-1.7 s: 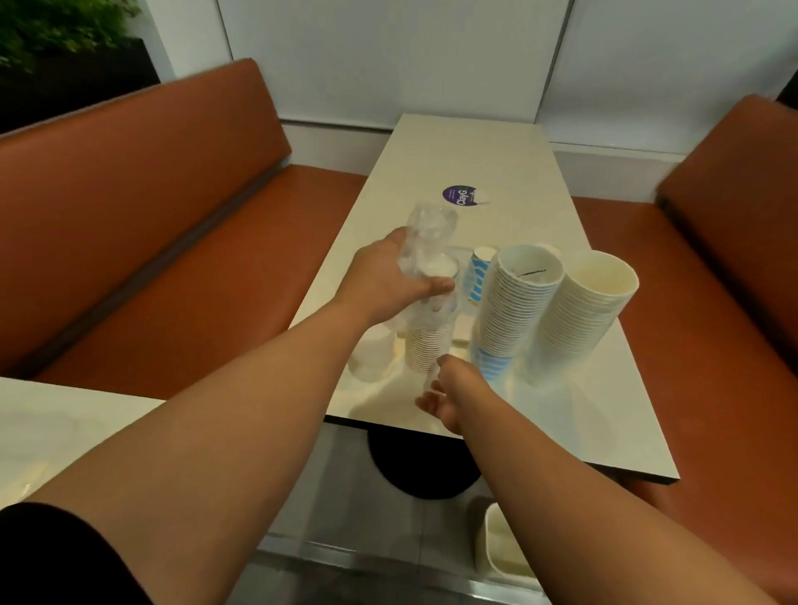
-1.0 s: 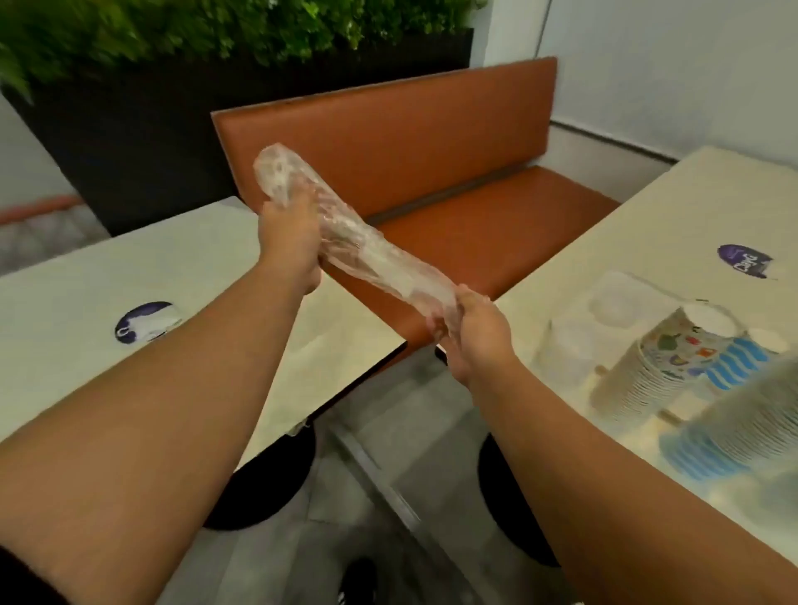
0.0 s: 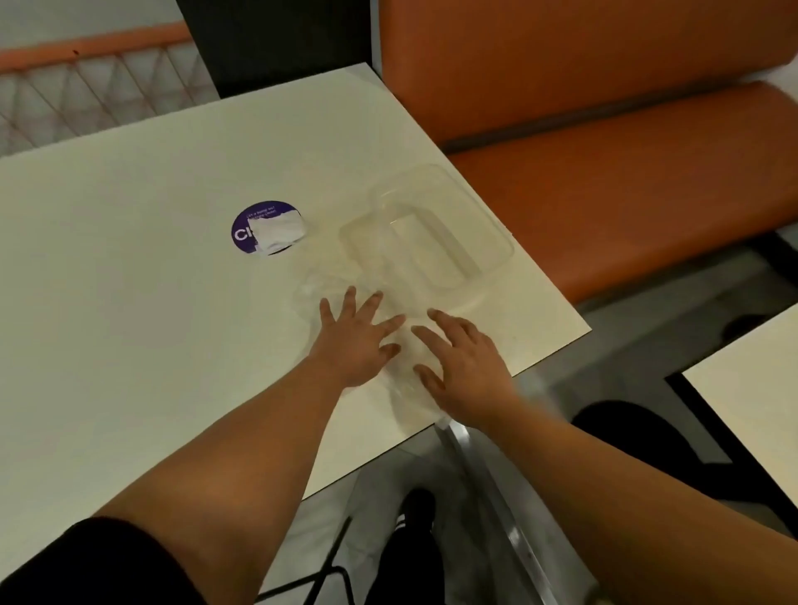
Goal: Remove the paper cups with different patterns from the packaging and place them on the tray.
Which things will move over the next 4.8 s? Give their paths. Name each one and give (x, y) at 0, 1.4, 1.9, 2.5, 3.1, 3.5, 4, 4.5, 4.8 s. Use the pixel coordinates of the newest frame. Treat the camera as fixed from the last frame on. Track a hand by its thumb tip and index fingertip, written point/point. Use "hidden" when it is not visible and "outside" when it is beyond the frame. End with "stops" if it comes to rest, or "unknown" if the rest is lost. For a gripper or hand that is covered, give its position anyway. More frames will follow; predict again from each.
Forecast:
narrow clear plastic sleeve: (380, 339) hidden hidden hidden (497, 423) stops
left hand: (400, 342)/(403, 310) outside unknown
right hand: (414, 362)/(417, 322) outside outside outside outside outside unknown

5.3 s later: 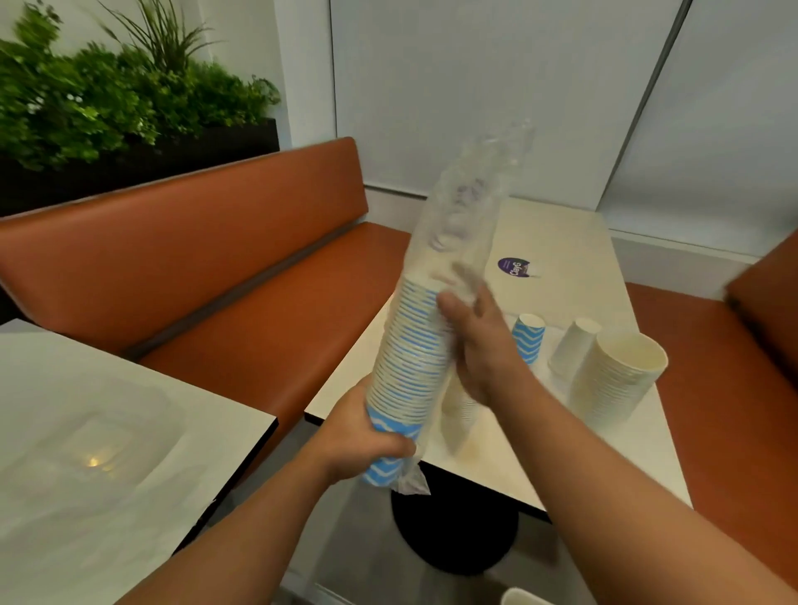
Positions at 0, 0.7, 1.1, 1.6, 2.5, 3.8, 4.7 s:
stack of blue wave-patterned paper cups: (409, 374) (411, 377) (421, 372) (432, 362) (435, 366) (445, 305) (513, 399)
clear plastic sleeve with purple print: (434, 293) (440, 304) (443, 312) (446, 334) (428, 385) (436, 295) (534, 387)
left hand: (414, 446)/(406, 389) (422, 450)/(413, 391) (426, 444)/(418, 386) (431, 436)/(428, 381) (437, 434)/(438, 383) (380, 238)/(380, 240) (574, 327)/(548, 333)
right hand: (419, 312)/(429, 282) (398, 338)/(400, 318) (418, 316)/(404, 305) (412, 364)/(405, 339) (421, 353)/(409, 332) (495, 347)/(507, 333) (486, 428)/(531, 419)

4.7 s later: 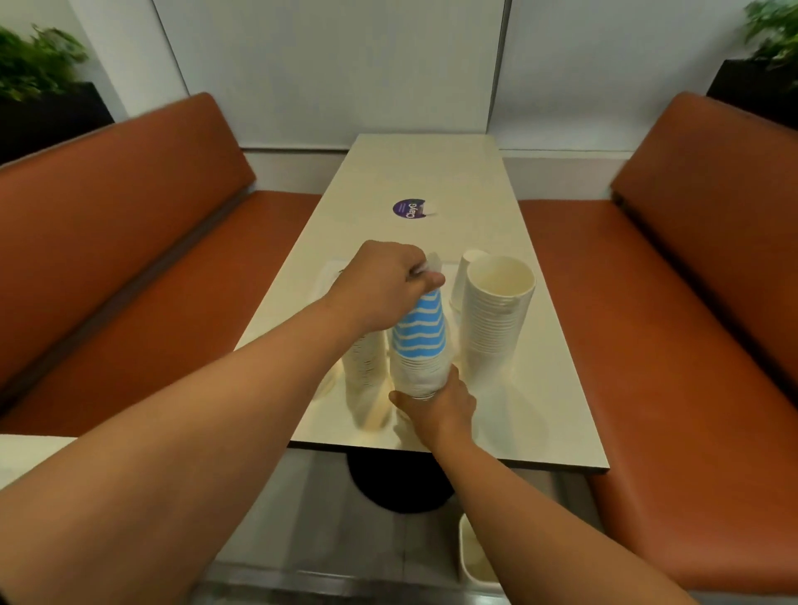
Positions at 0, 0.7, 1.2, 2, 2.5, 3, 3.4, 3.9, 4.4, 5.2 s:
stack of blue wave-patterned paper cups: (420, 349) (422, 337) (422, 338) (407, 348) (417, 343) (412, 339) (395, 360) stops
clear plastic sleeve with purple print: (420, 339) (416, 319) (421, 297) (411, 271) (416, 246) (319, 187) (117, 232) outside outside outside
left hand: (436, 269)/(406, 284) (437, 256)/(422, 256) (427, 296)/(396, 296) (428, 277)/(391, 291) (430, 231)/(403, 234) (339, 163)/(315, 153) (33, 153)/(68, 173) outside outside outside
right hand: (387, 392)/(434, 367) (388, 360)/(431, 337) (390, 345)/(426, 321) (406, 290)/(420, 257) (390, 344)/(421, 316) (374, 338)/(441, 287) (271, 227)/(274, 217) outside (8, 542)/(7, 537) outside

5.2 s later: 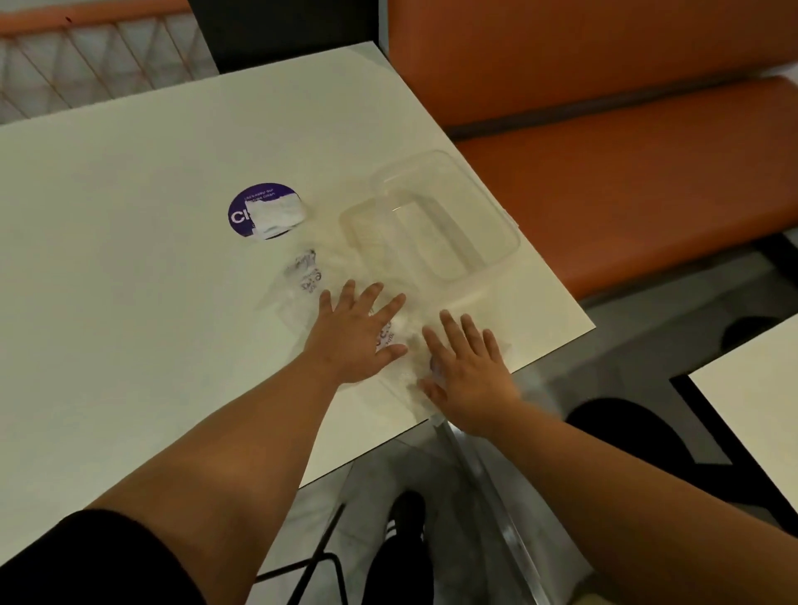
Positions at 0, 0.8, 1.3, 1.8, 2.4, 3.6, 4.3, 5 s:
left hand: (407, 343)/(402, 289) (390, 328)/(380, 284) (429, 305)/(406, 283) outside unknown
right hand: (418, 373)/(428, 321) (419, 378)/(427, 329) (444, 361)/(449, 312) outside/(789, 496) outside unknown

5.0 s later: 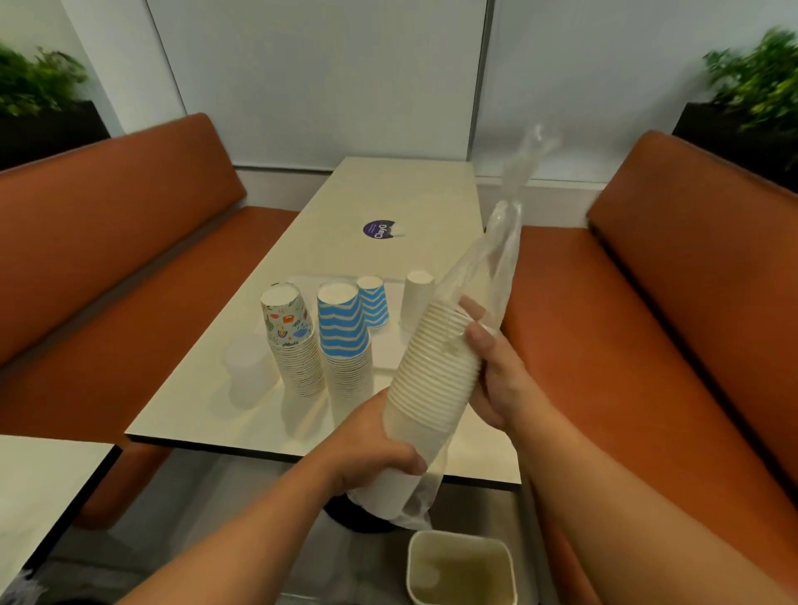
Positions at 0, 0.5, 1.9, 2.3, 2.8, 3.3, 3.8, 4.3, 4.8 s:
stack of large white paper cups: (424, 399) (441, 384) (425, 318) (448, 313) (428, 289) (444, 281) (452, 243) (455, 367) (450, 381)
large plain clear plastic sleeve: (468, 306) (474, 310) (420, 338) (421, 331) (398, 349) (396, 351) (390, 356) (367, 414) (403, 456)
left hand: (424, 466)/(426, 402) (432, 451)/(449, 391) (442, 374)/(414, 338) (449, 411)/(419, 330) (431, 391)/(400, 355) (430, 389)/(409, 342) (368, 372)/(385, 365) (408, 334)/(418, 328) (393, 387)/(396, 395)
right hand: (454, 337)/(436, 312) (474, 328)/(429, 315) (405, 356)/(409, 331) (435, 300)/(425, 295) (401, 338)/(419, 306) (400, 322)/(413, 284) (411, 279)/(445, 233) (446, 394)/(439, 332) (444, 365)/(439, 386)

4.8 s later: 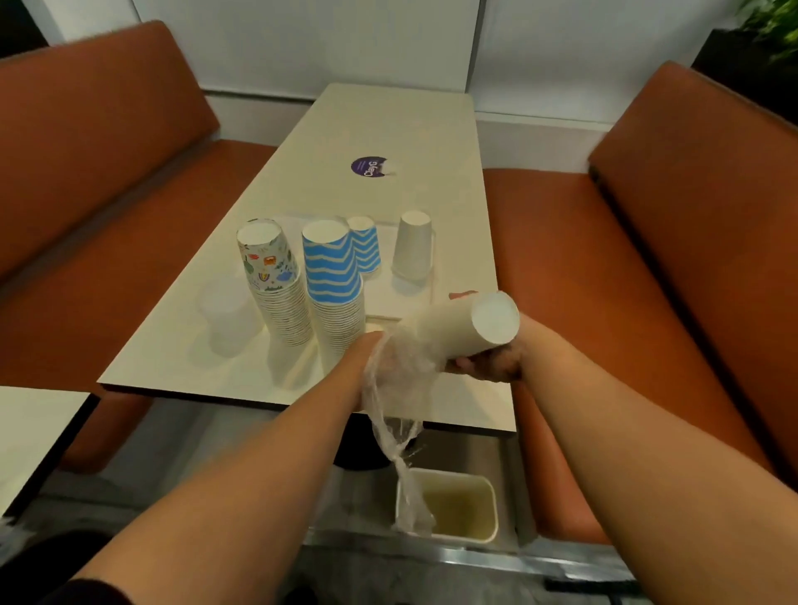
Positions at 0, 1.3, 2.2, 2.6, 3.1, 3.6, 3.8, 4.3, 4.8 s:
stack of large white paper cups: (449, 331) (413, 303) hidden hidden hidden hidden hidden hidden hidden
large plain clear plastic sleeve: (397, 405) (248, 420) outside outside outside outside outside outside outside
left hand: (387, 336)/(390, 344) (209, 387)/(231, 380) outside outside outside outside outside outside outside
right hand: (443, 313)/(437, 336) (302, 429)/(291, 403) outside outside outside outside outside outside outside

